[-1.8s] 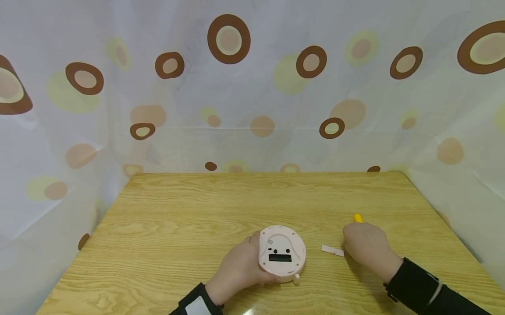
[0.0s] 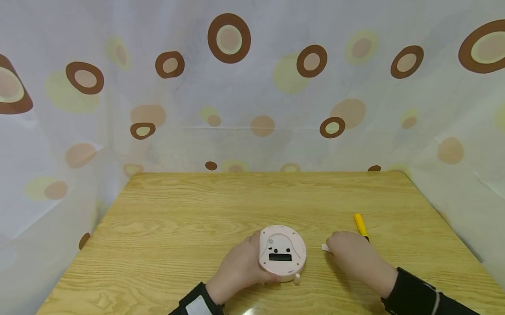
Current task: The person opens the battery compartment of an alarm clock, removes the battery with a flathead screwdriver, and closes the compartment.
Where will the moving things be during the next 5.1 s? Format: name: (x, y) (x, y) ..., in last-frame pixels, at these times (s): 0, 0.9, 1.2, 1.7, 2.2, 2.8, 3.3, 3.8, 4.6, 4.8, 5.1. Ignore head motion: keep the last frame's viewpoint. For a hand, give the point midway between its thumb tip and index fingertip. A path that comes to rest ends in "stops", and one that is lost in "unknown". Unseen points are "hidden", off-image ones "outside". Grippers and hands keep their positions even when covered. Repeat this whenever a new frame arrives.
round pink alarm clock: (282, 251) (282, 251) (282, 251) (283, 251) (282, 251) (278, 251) (276, 250) (273, 249) stops
small pink battery cover: (325, 248) (322, 247) (316, 245) (305, 244) hidden hidden hidden (272, 256) stops
right hand: (332, 249) (333, 249) (328, 248) (322, 243) (310, 242) (299, 259) (299, 261) (291, 256) (283, 256) stops

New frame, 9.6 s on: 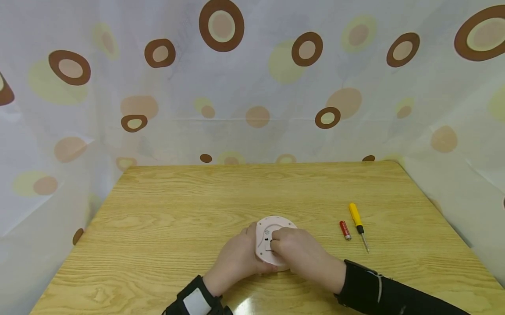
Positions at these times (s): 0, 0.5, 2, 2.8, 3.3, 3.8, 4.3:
left hand: (275, 245) (275, 244) (273, 244) (274, 244) (269, 240) (272, 242) (262, 236)
right hand: (281, 248) (285, 250) (288, 234) (295, 243) (294, 243) (293, 244) (288, 246)

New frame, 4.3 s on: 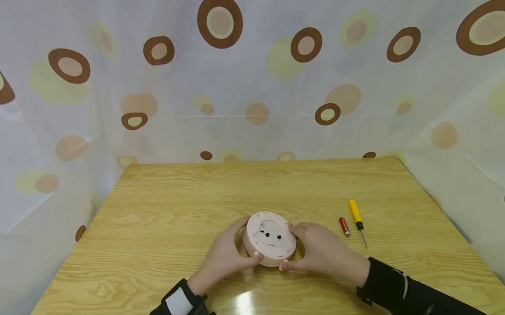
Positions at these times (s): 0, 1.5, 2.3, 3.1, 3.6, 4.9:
round pink alarm clock: (270, 239) (272, 238) (275, 242) (282, 240) (282, 240) (274, 236)
left hand: (262, 232) (270, 230) (275, 232) (280, 235) (286, 237) (274, 234)
right hand: (288, 243) (290, 235) (275, 243) (288, 239) (288, 239) (295, 234)

